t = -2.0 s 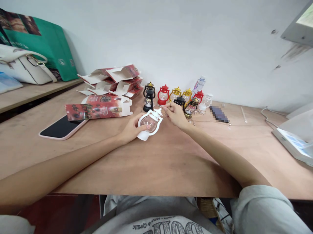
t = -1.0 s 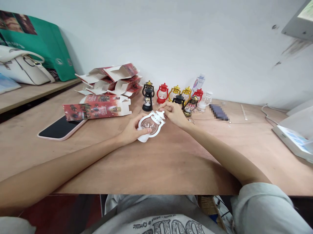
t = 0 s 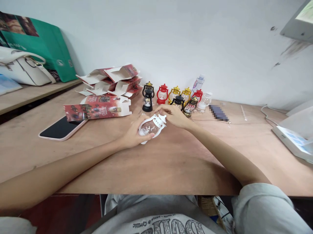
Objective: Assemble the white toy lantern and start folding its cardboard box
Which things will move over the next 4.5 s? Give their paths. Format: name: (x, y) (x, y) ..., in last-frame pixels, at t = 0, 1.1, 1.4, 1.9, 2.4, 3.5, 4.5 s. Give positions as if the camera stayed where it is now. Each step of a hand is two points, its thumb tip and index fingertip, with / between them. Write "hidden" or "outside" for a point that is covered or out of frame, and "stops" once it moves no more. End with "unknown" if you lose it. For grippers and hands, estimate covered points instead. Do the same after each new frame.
white toy lantern: (152, 128) (152, 128) (153, 127) (153, 127) (151, 125) (164, 118) (167, 116)
red printed cardboard box: (98, 110) (98, 110) (98, 110) (98, 110) (98, 110) (98, 110) (133, 95)
left hand: (154, 134)/(152, 123) (155, 135)/(152, 125) (156, 133)/(151, 124) (155, 133)/(152, 124) (157, 131)/(153, 120) (128, 115)/(120, 98) (139, 109)/(119, 83)
right hand: (161, 113)/(154, 115) (155, 111)/(162, 115) (159, 108)/(167, 104) (158, 107)/(166, 105) (156, 123)/(152, 119) (163, 120)/(161, 105) (151, 121)/(147, 86)

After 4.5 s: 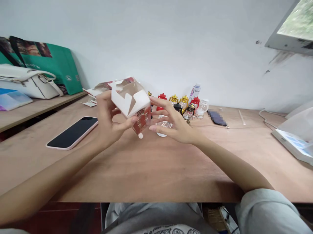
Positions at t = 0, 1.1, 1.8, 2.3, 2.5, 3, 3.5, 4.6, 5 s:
red printed cardboard box: (134, 108) (164, 82) (159, 83) (153, 94) (155, 94) (159, 91) (161, 89) (165, 80) (171, 82)
left hand: (140, 118)/(122, 96) (163, 83)/(165, 77) (165, 82)/(171, 68) (164, 70)/(169, 57) (166, 76)/(169, 60) (165, 90)/(166, 76) (166, 82)/(167, 74) (173, 100)/(173, 63) (176, 104)/(180, 72)
right hand: (150, 129)/(147, 98) (172, 86)/(186, 84) (174, 84)/(174, 71) (176, 69)/(168, 75) (174, 70)/(171, 81) (171, 73)/(171, 83) (180, 71)/(176, 62) (178, 76)/(166, 75) (183, 66)/(174, 78)

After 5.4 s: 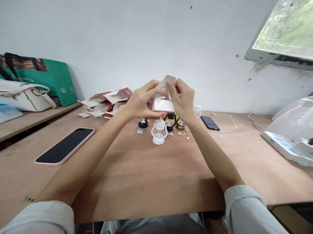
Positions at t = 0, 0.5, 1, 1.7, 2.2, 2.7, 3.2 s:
red printed cardboard box: (160, 98) (158, 98) (159, 91) (160, 94) (158, 93) stops
left hand: (167, 115)/(168, 96) (164, 109)/(163, 97) (160, 99)/(164, 87) (157, 102)/(162, 87) (155, 101)/(158, 86) stops
right hand: (167, 80)/(166, 91) (168, 95)/(159, 91) (168, 87)/(168, 79) (169, 93)/(171, 83) (165, 90)/(162, 86) (170, 86)/(166, 82) (168, 88)/(171, 93)

